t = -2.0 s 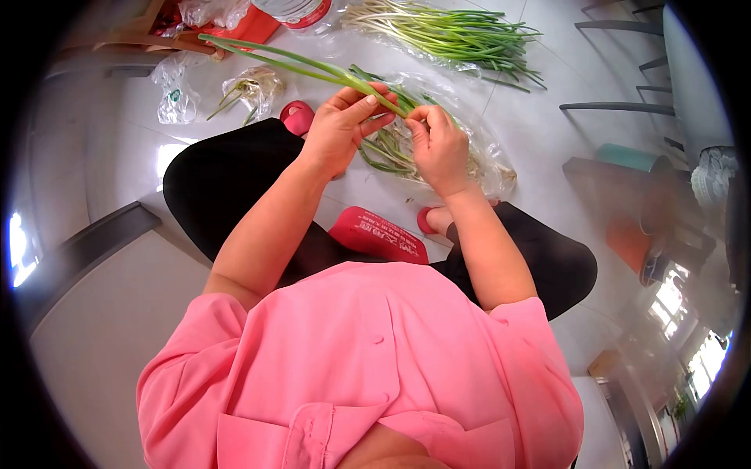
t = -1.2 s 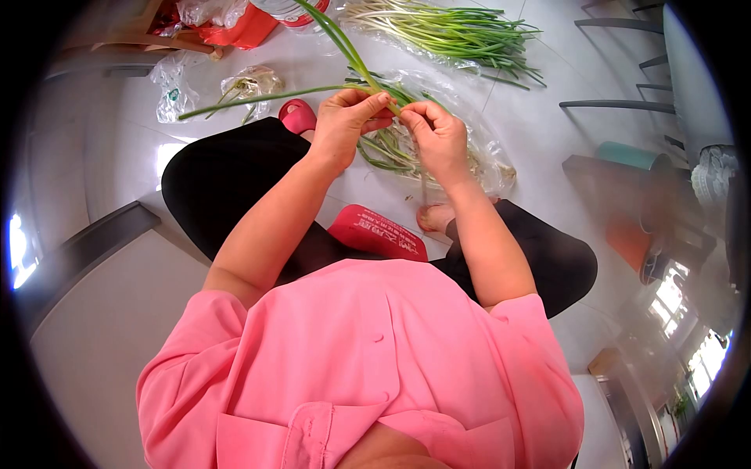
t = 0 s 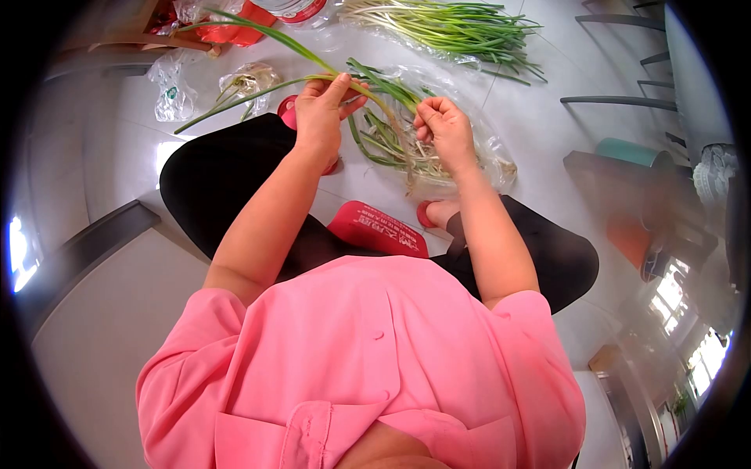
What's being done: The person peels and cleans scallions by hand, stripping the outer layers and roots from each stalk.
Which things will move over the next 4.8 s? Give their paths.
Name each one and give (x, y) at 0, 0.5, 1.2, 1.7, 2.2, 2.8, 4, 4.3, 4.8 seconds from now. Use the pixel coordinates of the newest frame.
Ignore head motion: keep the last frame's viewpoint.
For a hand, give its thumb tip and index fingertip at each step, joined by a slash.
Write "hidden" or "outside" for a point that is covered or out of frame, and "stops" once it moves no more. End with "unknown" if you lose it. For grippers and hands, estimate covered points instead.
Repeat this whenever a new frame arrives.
slender scallion: (344, 80) (371, 89) (345, 84) (288, 72) (226, 60) (330, 82) (328, 73) (307, 73) (277, 63)
left hand: (344, 75)/(348, 79) (375, 92)/(379, 86) (354, 84)/(361, 91) (285, 59)/(293, 64) (207, 47)/(218, 52) (326, 68)/(332, 73) (328, 68)/(338, 73) (314, 72)/(321, 75) (278, 58)/(287, 60)
right hand: (424, 106)/(419, 112) (423, 131)/(428, 125) (396, 107)/(398, 116) (460, 158)/(461, 158) (461, 162)/(459, 162) (399, 109)/(396, 110) (441, 138)/(444, 141) (443, 134)/(445, 139) (439, 158)/(444, 163)

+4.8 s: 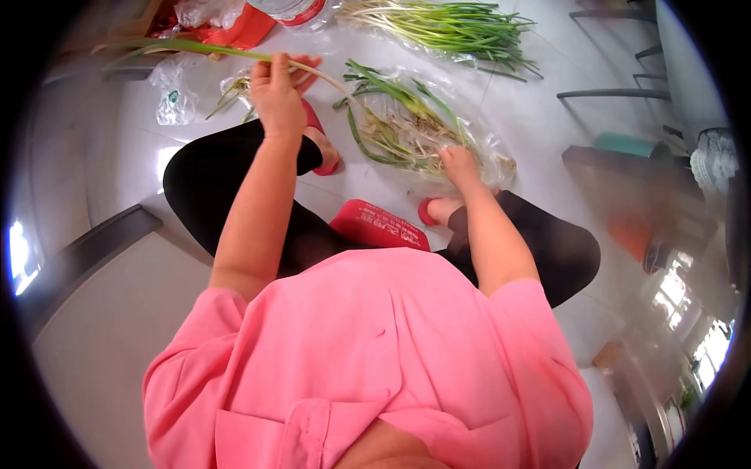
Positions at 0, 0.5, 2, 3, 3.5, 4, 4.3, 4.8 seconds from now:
slender scallion: (279, 61) (304, 61) (422, 55) hidden hidden hidden hidden hidden
thick scallion with bent leaves: (413, 103) (413, 103) (413, 103) (413, 103) (393, 114) (380, 123) (345, 100) (369, 88)
clear plastic bag with scallion scraps: (431, 129) (431, 129) (431, 129) (431, 129) (431, 129) (431, 129) (452, 118) (469, 103)
left hand: (280, 56)/(288, 58) (303, 55)/(310, 58) (397, 62)/(402, 60) (397, 132)/(398, 138) (405, 118)/(404, 121) (383, 115)/(386, 118) (344, 83)/(349, 90) (368, 74)/(373, 81)
right hand: (439, 154)/(444, 159) (408, 137)/(408, 123) (577, 89)/(564, 76) (415, 131)/(421, 122) (410, 135)/(412, 132) (460, 160)/(461, 160) (486, 163)/(485, 163) (462, 125)/(469, 126)

